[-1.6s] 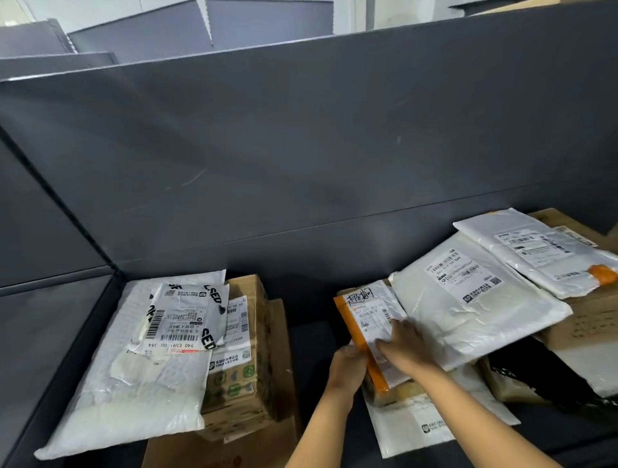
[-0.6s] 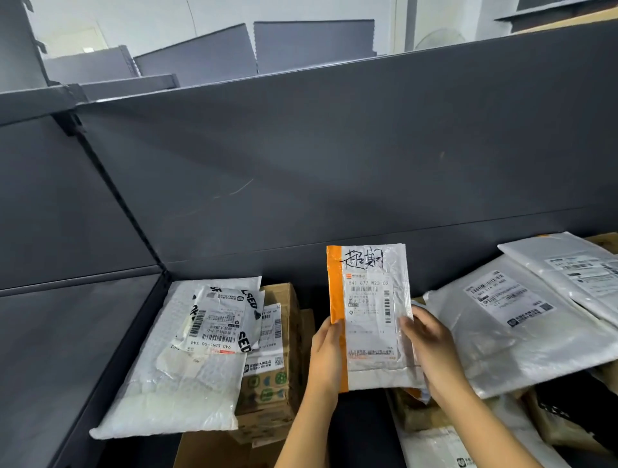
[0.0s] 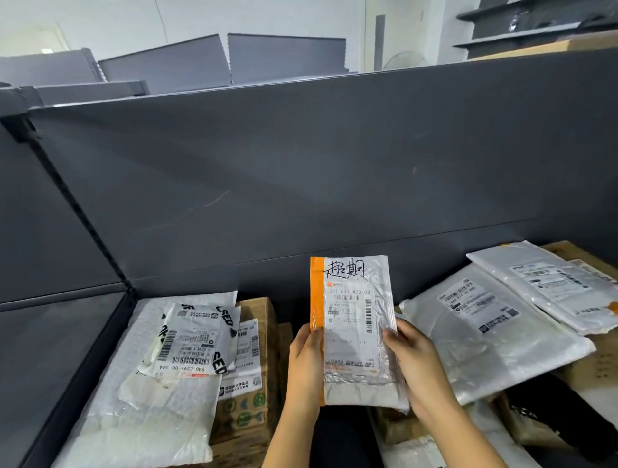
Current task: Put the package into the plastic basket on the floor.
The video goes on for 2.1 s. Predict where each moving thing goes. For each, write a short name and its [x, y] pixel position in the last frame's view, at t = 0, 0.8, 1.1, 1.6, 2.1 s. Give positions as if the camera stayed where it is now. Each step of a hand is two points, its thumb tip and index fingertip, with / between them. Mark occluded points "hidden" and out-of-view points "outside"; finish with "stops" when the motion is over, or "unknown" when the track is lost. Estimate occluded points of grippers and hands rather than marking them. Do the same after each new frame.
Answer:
white envelope with orange stripe: [355, 330] outside outside outside hidden
left hand: [323, 328]/[335, 329] [351, 452]/outside outside outside outside
right hand: [380, 331]/[368, 322] outside outside unknown

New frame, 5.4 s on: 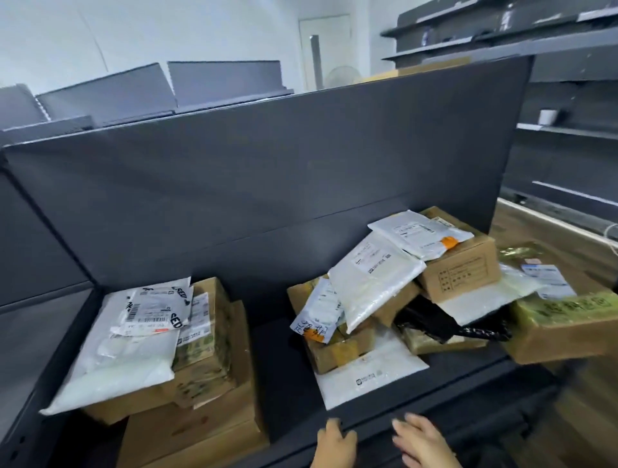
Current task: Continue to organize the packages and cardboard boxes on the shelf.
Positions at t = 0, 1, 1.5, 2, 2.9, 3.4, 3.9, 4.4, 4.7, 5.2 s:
white padded mailer: [374, 277] [338, 286] [311, 267] [288, 275] [298, 297] [286, 307] [267, 323] [273, 322] stops

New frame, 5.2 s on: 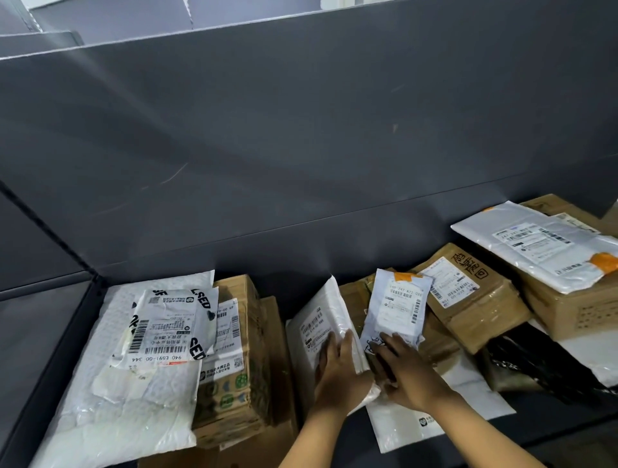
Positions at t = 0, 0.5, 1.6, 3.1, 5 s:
white padded mailer: [325, 344] [328, 352] [336, 360] stops
small pale blue envelope with orange tape: [397, 309] [416, 305] [406, 315] [344, 292] outside
left hand: [367, 371]/[348, 327] [379, 382]/[360, 339] [362, 352]/[382, 337] [313, 284]/[323, 273] outside
right hand: [387, 391]/[376, 360] [400, 381]/[387, 338] [415, 328]/[406, 313] [374, 266]/[370, 257] outside

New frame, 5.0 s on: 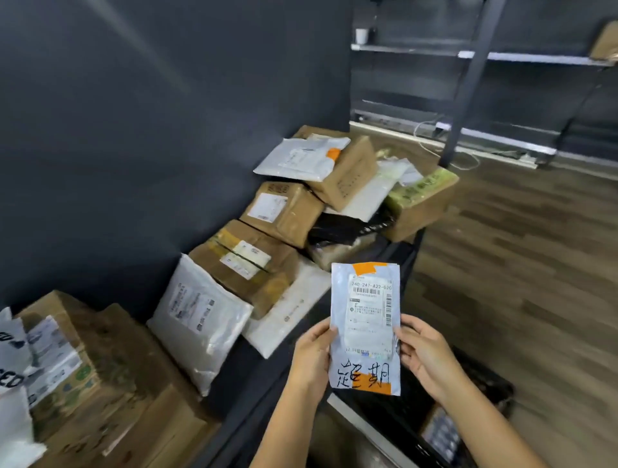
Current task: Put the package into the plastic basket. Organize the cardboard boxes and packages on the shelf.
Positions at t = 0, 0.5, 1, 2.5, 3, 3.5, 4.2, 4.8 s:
small pale blue envelope with orange tape: [365, 328] outside outside [464, 423] [483, 404] hidden hidden hidden
left hand: [338, 332]/[350, 326] [532, 466]/[546, 459] outside/[515, 467] [448, 428]/[448, 414] [450, 399]/[436, 384] unknown
right hand: [394, 331]/[386, 320] outside outside [462, 444]/[466, 441] unknown

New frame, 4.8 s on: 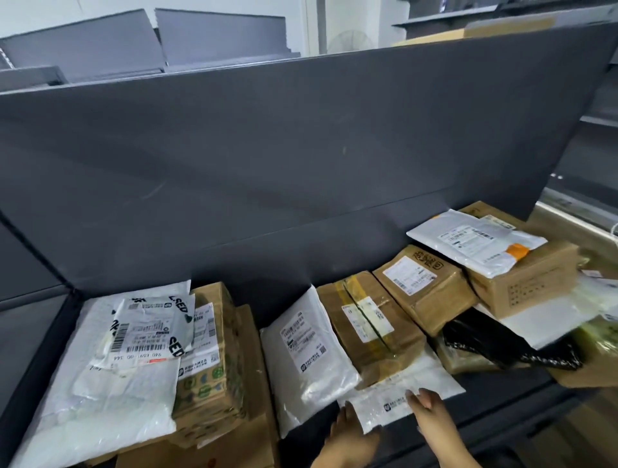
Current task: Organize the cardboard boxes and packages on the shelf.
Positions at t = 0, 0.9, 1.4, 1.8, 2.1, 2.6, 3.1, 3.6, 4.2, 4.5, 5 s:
cardboard box with yellow tape: [370, 326] [364, 323] [345, 323] [351, 306] [381, 277] [345, 266] [340, 270] [331, 286] [323, 312] [300, 336] [304, 331]
left hand: [378, 421]/[344, 393] [376, 367]/[354, 372] [338, 345]/[336, 365] [346, 343]/[350, 354] [358, 307]/[362, 328] [321, 321]/[307, 295] [324, 336]/[288, 293] [325, 331]/[284, 303] [303, 331]/[284, 320] [302, 365]/[274, 353] [359, 380]/[362, 355]
right hand: [404, 394]/[413, 399] [394, 338]/[403, 333] [368, 334]/[383, 333] [375, 324]/[392, 299] [412, 298]/[431, 281] [383, 330]/[388, 279] [373, 335]/[366, 287] [365, 318]/[360, 319] [357, 328]/[358, 319] [333, 346]/[330, 327] [367, 353]/[363, 353]

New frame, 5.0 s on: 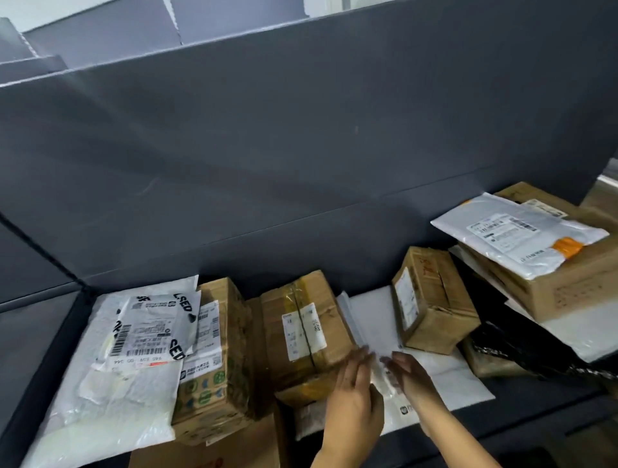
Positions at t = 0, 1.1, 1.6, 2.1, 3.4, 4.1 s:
large white bubble mailer: [415, 367] [421, 366] [445, 345] [475, 334] hidden [335, 256]
small brown cardboard box: [434, 299] [402, 285] [379, 295] [385, 319] stops
left hand: [372, 393]/[378, 363] [370, 421]/[367, 422] [414, 422]/[402, 407] [451, 422]/[454, 416] unknown
right hand: [384, 360]/[380, 358] [466, 369]/[465, 363] [483, 339]/[491, 350] [499, 322]/[522, 328] unknown

